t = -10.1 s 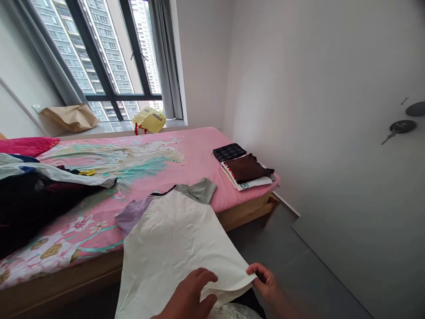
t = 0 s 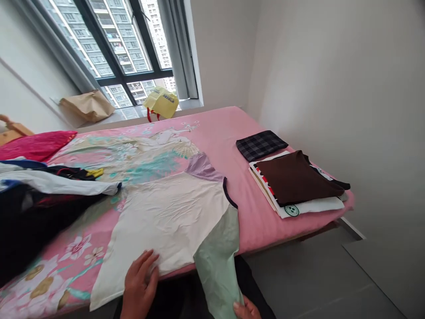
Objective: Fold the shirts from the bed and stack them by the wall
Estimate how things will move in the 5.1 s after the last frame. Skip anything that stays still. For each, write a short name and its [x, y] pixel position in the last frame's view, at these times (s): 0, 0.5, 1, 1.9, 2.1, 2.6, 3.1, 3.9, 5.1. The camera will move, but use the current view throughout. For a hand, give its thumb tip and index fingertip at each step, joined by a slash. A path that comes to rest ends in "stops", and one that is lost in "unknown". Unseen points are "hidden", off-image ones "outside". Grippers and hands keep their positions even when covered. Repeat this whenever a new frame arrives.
cream T-shirt with purple and green sleeves: [176, 222] [163, 232] [158, 238] [160, 233] [166, 232] [160, 235] [165, 231] [167, 226] [176, 217]
left hand: [156, 267]/[160, 254] [85, 309]/[100, 289] [201, 260]/[208, 244] [217, 284]/[227, 273] [220, 287]/[229, 277] [224, 288]/[234, 278] [108, 276]/[99, 265] [167, 240]/[170, 222] [148, 187]/[144, 181]

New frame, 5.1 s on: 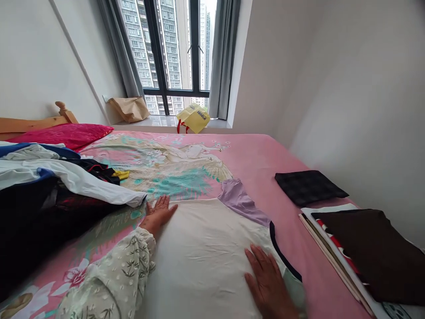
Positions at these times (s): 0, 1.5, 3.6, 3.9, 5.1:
cream T-shirt with purple and green sleeves: [209, 257] [200, 288] [201, 248] [202, 247] [206, 291]
left hand: [178, 204]/[173, 195] outside [133, 277]/[128, 276] unknown
right hand: [248, 275]/[246, 250] outside/[273, 296] [298, 266]/[297, 267] [292, 285]/[294, 279] outside

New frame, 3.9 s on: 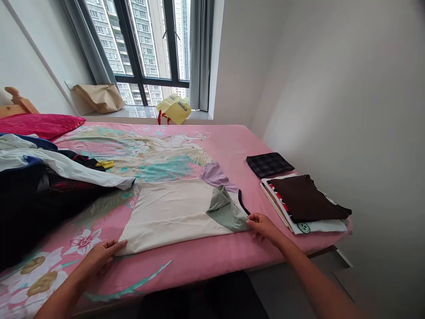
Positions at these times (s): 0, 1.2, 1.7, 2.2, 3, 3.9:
cream T-shirt with purple and green sleeves: [186, 211] [189, 233] [188, 233] [189, 230] [191, 229] [185, 225]
right hand: [246, 223]/[249, 221] [258, 245]/[264, 246] [256, 240]/[262, 245] [273, 246]/[270, 242] [236, 255]/[233, 239] [236, 252]/[233, 236]

